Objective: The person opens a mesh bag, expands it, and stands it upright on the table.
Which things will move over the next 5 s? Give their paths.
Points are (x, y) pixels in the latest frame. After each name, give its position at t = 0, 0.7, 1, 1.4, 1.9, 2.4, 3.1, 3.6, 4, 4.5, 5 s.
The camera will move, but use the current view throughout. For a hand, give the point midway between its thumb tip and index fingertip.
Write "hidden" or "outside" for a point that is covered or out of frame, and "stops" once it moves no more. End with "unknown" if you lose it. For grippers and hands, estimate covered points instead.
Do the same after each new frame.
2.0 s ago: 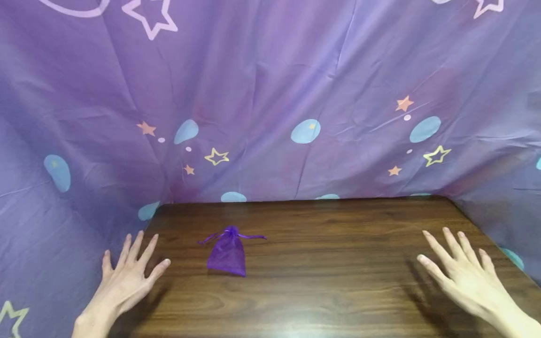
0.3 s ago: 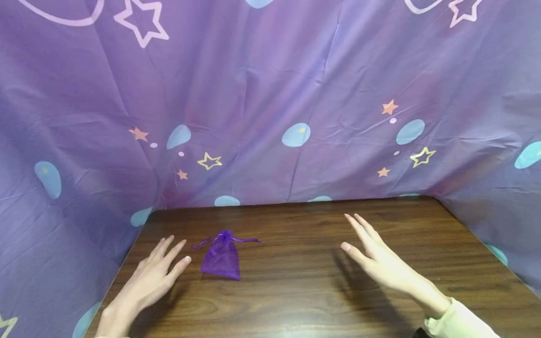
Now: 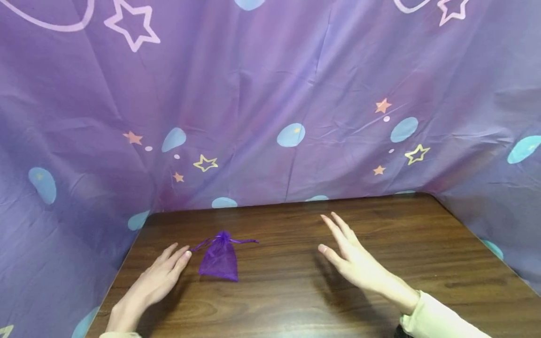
purple mesh drawstring bag: (220, 259) (220, 259) (220, 259) (220, 259) (221, 259) (221, 261) (222, 257) (229, 251) (237, 248) (249, 241) (266, 231)
left hand: (199, 248) (212, 240) (220, 237) (220, 240) (225, 242) (230, 238) (231, 235) (237, 230) (243, 227) (252, 220) (269, 211)
right hand: (327, 229) (285, 232) (271, 231) (258, 235) (245, 241) (241, 237) (241, 237) (246, 231) (251, 227) (261, 217) (277, 209)

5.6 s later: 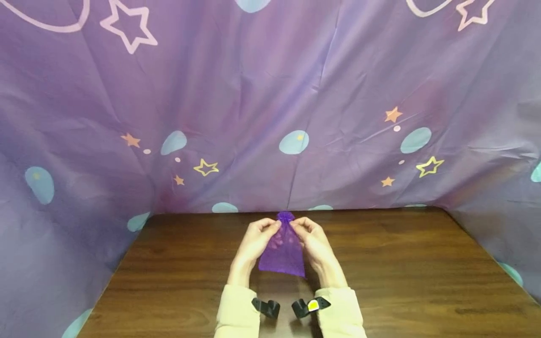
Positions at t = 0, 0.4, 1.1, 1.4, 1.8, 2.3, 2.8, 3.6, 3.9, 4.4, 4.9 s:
purple mesh drawstring bag: (283, 247) (289, 249) (284, 248) (284, 246) (291, 244) (290, 240) (289, 241) (286, 238) (290, 237) (292, 236) (287, 237)
left hand: (289, 224) (291, 227) (289, 223) (287, 221) (295, 220) (292, 219) (292, 217) (289, 216) (288, 217) (286, 213) (290, 215)
right hand: (299, 223) (305, 223) (298, 221) (303, 218) (307, 219) (309, 217) (303, 220) (309, 219) (311, 217) (317, 214) (307, 216)

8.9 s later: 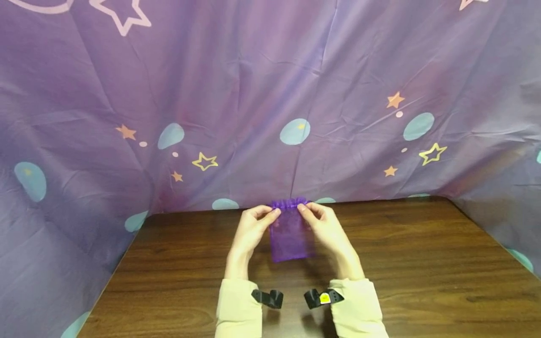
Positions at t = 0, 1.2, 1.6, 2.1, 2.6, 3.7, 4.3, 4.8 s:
left hand: (287, 213) (283, 206) (284, 207) (289, 214) (287, 210) (282, 206) (281, 205) (276, 198)

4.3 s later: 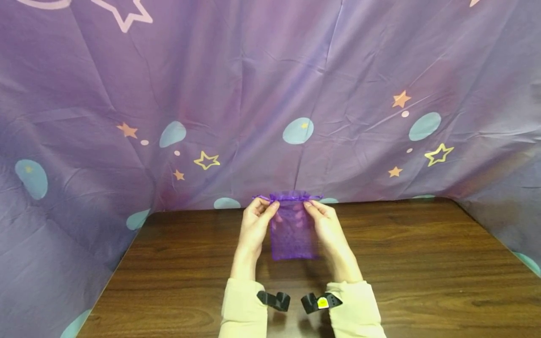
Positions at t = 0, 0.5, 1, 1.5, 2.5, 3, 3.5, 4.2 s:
purple mesh drawstring bag: (292, 226) (296, 225) (300, 232) (298, 244) (299, 247) (303, 249) (297, 250) (292, 240)
left hand: (283, 205) (279, 198) (291, 210) (294, 213) (296, 222) (299, 233) (295, 229) (290, 224)
right hand: (308, 205) (309, 205) (307, 208) (304, 218) (306, 226) stops

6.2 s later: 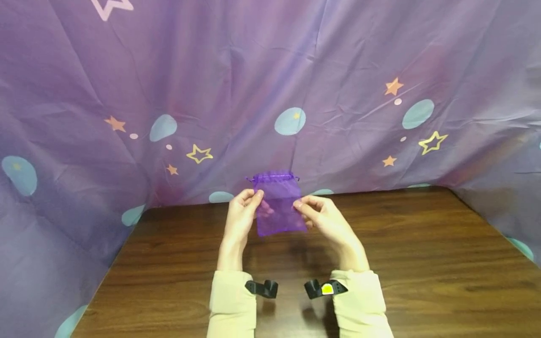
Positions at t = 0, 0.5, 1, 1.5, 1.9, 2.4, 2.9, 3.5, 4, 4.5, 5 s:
purple mesh drawstring bag: (279, 205) (287, 209) (289, 205) (283, 203) (286, 205) (287, 209) (287, 224) (291, 214) (280, 226) (288, 223) (282, 225)
left hand: (272, 194) (280, 202) (282, 206) (276, 201) (282, 202) (282, 204) (285, 208) (291, 203) (290, 208) stops
right hand: (302, 206) (310, 200) (312, 197) (306, 205) (310, 200) (316, 192) (288, 209) (294, 207) (291, 206) (296, 204) (296, 206)

